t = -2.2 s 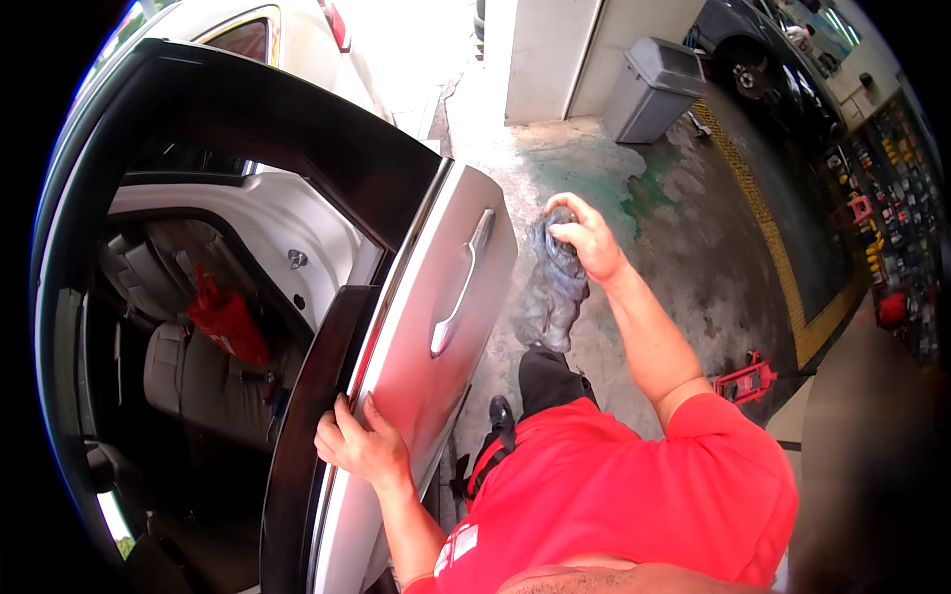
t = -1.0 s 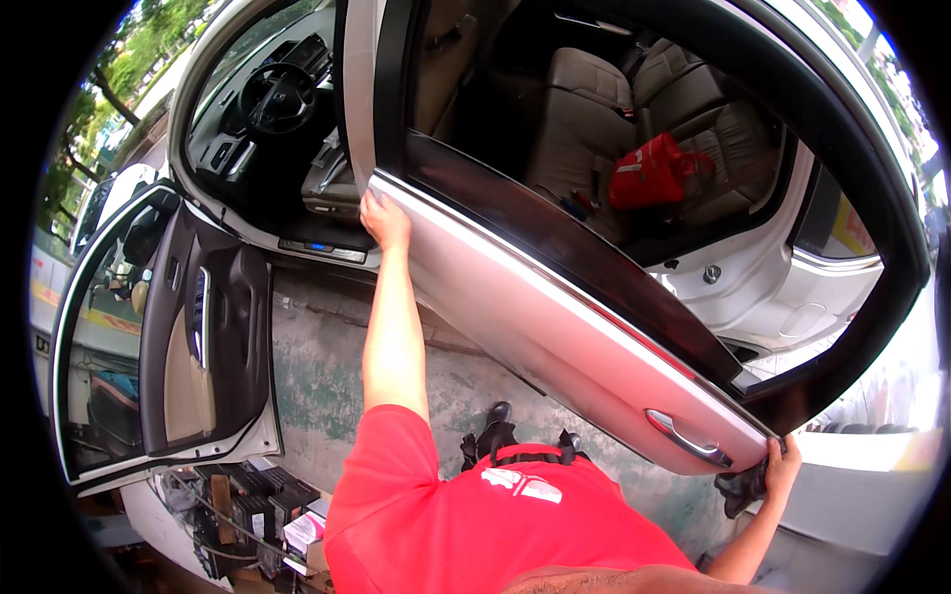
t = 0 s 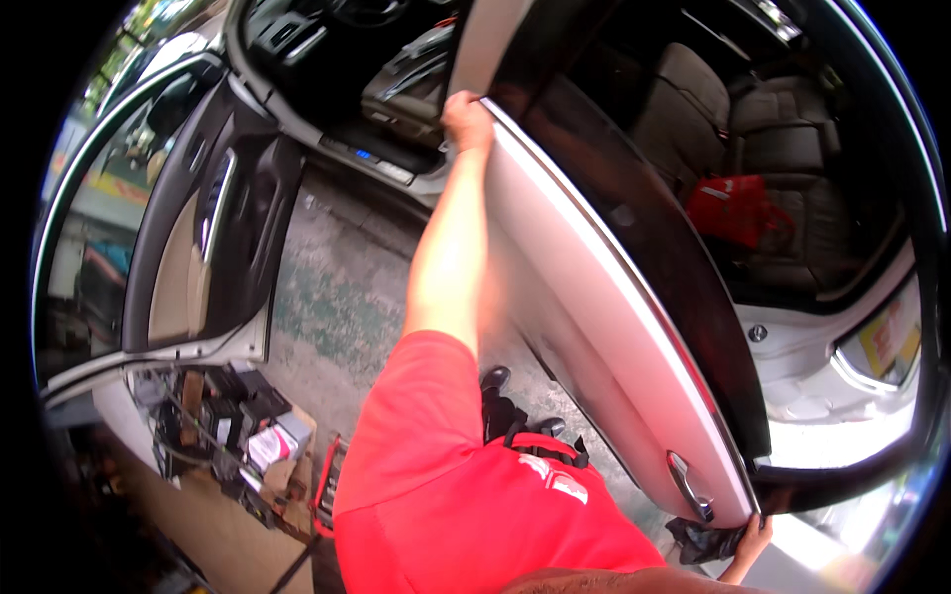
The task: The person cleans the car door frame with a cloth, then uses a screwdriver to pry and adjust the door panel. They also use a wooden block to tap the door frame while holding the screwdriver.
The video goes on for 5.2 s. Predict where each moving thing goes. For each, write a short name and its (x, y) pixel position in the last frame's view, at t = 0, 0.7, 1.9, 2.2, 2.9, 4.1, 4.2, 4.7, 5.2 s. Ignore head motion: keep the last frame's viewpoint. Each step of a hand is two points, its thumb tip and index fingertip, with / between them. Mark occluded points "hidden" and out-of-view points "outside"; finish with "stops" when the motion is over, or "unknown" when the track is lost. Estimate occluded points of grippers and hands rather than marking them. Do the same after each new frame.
grey-blue cloth: (701, 541) hidden (364, 309) (307, 274) (381, 189) (479, 113) (477, 112) (468, 121) (473, 133)
blue-handled screwdriver: hidden hidden hidden (300, 322) hidden (453, 92) (451, 90) (459, 99) (471, 114)
silver rear car door: (617, 304) (631, 285) (593, 283) stops
left hand: (470, 102)/(477, 99) (419, 446)/(419, 442) (411, 418)/(435, 402) (316, 305)/(358, 300) (355, 208)/(373, 191) (459, 88)/(480, 99) (458, 87)/(478, 99) (463, 92)/(492, 110) (467, 108)/(491, 116)
right hand: (758, 514)/(761, 508) (756, 511)/(758, 515) (385, 345)/(402, 335) (385, 296)/(390, 289) (397, 172)/(420, 167) (479, 100)/(482, 115) (470, 100)/(483, 121) (431, 127)/(452, 146) (417, 81)/(421, 81)

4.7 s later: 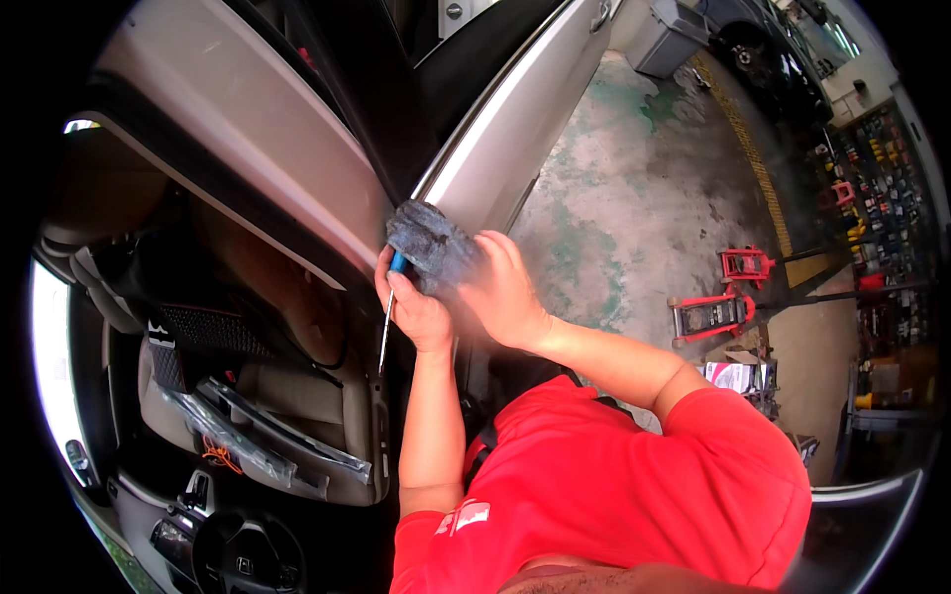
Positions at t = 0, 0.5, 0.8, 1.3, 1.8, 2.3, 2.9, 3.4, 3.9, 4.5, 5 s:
grey-blue cloth: (432, 245) (441, 237) (434, 235) (437, 234) (452, 253) (452, 321) (479, 328) (485, 321) (484, 395) (558, 384) (589, 358)
blue-handled screwdriver: (392, 290) (407, 263) (404, 264) (406, 267) (438, 300) (430, 363) (396, 347) (403, 353) (409, 381) (469, 440) (584, 343)
left hand: (390, 275)/(389, 245) (404, 268)/(399, 240) (403, 283)/(396, 255) (405, 265)/(397, 234) (447, 287)/(440, 256) (446, 358)/(426, 322) (369, 361)/(392, 319) (381, 356)/(400, 333) (394, 370)/(423, 360) (465, 411)/(481, 366) (591, 366)/(599, 328)
right hand: (460, 286)/(482, 236) (392, 360)/(392, 351) (371, 381)/(381, 345) (394, 347)/(389, 338) (498, 321)/(511, 276) (475, 358)/(476, 296) (491, 277)/(476, 258) (485, 281)/(482, 295) (459, 374)/(449, 359) (496, 436)/(482, 417) (589, 347)/(594, 324)

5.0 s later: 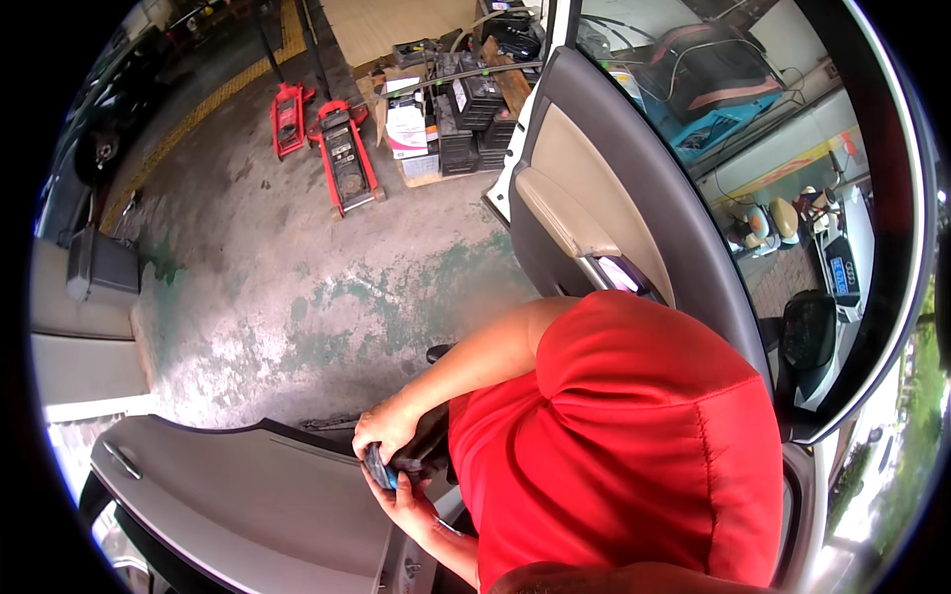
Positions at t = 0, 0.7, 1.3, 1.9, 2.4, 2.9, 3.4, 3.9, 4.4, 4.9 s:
grey-blue cloth: (398, 460) (325, 285) (317, 135) (410, 78) (426, 67) (415, 60) (379, 77) (346, 91) (348, 82) (341, 98)
blue-handled screwdriver: (386, 475) (283, 311) (267, 164) hidden hidden hidden hidden hidden hidden hidden
left hand: (404, 475)/(368, 459) (294, 314)/(278, 295) (302, 139)/(312, 128) (382, 69)/(395, 68) (402, 52)/(416, 55) (383, 48)/(397, 50) (342, 74)/(357, 70) (320, 87)/(335, 84) (319, 73)/(328, 72) (301, 101)/(304, 102)
right hand: (388, 464)/(366, 456) (359, 288)/(361, 281) (396, 181)/(407, 189) (435, 115)/(444, 127) (441, 94)/(447, 107) (434, 82)/(444, 92) (492, 48)/(519, 51) (445, 45)/(457, 53) (443, 113)/(454, 126) (469, 147)/(475, 157)

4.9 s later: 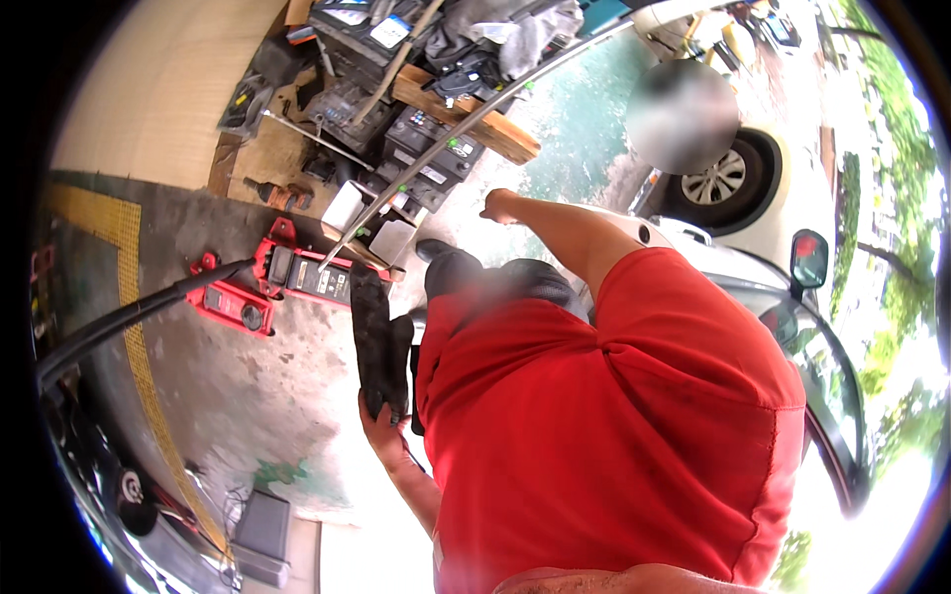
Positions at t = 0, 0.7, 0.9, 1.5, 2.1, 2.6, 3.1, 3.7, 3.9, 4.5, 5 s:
grey-blue cloth: (380, 345) (448, 415) (444, 395) (483, 359) (508, 393) (478, 446) (578, 470) (647, 474) (651, 489) stops
blue-handled screwdriver: hidden hidden hidden hidden (520, 421) (541, 451) (603, 464) (675, 475) (679, 483) (667, 494) (665, 492)
wooden block: (467, 114) (467, 114) (467, 114) (466, 99) (478, 102) (435, 77) (362, 291) (479, 447) (512, 463) (586, 469) (634, 466)
left hand: (387, 407)/(365, 390) (454, 425)/(430, 416) (454, 414)/(429, 410) (515, 407)/(499, 402) (509, 424)/(500, 419) (542, 465)/(517, 456) (601, 475)/(583, 472) (670, 484)/(665, 485) (673, 492)/(672, 493) (663, 503)/(658, 503) (661, 502)/(657, 502)
right hand: (480, 215)/(491, 217) (487, 184)/(501, 184) (467, 193)/(477, 191) (523, 136)/(527, 126) (487, 110)/(490, 90) (420, 92)/(434, 67) (371, 313)/(368, 293) (480, 454)/(475, 444) (517, 463)/(507, 459) (618, 456)/(594, 465) (675, 449)/(653, 463)

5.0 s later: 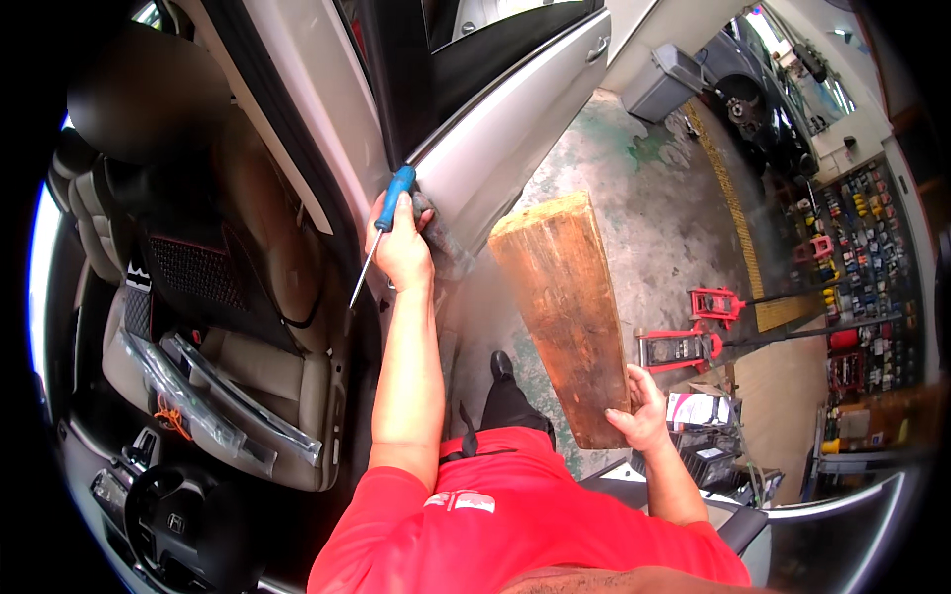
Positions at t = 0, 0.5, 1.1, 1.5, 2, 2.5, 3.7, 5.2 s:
grey-blue cloth: (434, 230) (425, 195) (430, 208) (430, 205) (422, 204) (423, 207) (425, 193) (425, 191)
blue-handled screwdriver: (385, 223) (391, 213) (391, 216) (393, 204) (384, 221) (387, 224) (387, 218) (385, 216)
wooden block: (568, 319) (494, 332) (391, 377) (410, 317) (410, 341) (423, 348) (435, 345) (361, 396)
right hand: (605, 414)/(621, 365) (582, 416)/(596, 359) (528, 415)/(487, 347) (540, 369)/(510, 289) (556, 400)/(537, 318) (552, 405)/(534, 330) (563, 406)/(544, 329) (520, 425)/(456, 373)

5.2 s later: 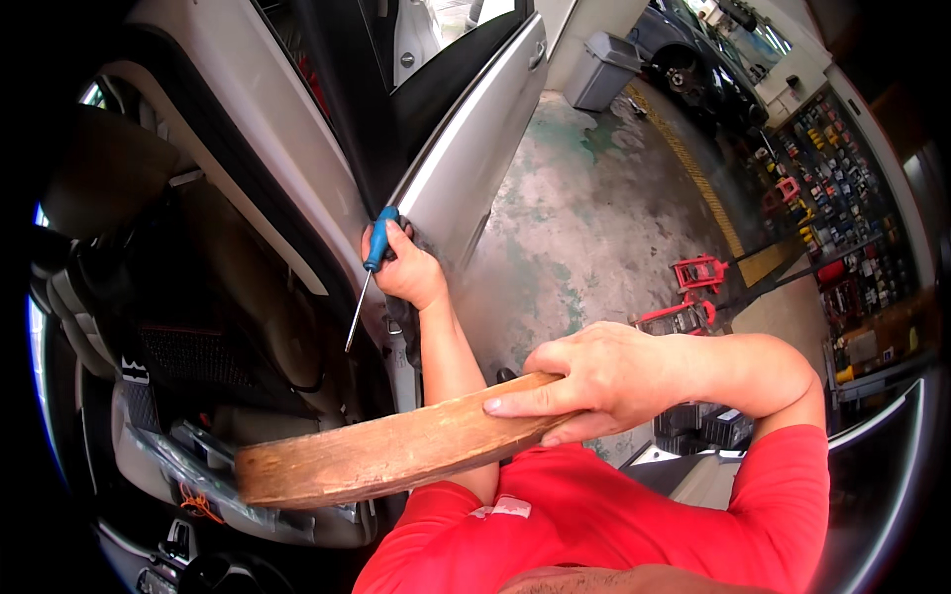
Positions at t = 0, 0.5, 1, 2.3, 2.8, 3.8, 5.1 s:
grey-blue cloth: (407, 232) (406, 230) (424, 259) (405, 239) stops
wooden block: (404, 448) (417, 413) (424, 362) (443, 423) (405, 413) (420, 353) (423, 425)
right hand: (561, 436)/(494, 404) (555, 420)/(498, 386) (544, 387)/(495, 343) (582, 432)/(536, 398) (552, 408)/(502, 369) (556, 402)/(501, 362) (571, 435)/(522, 401)

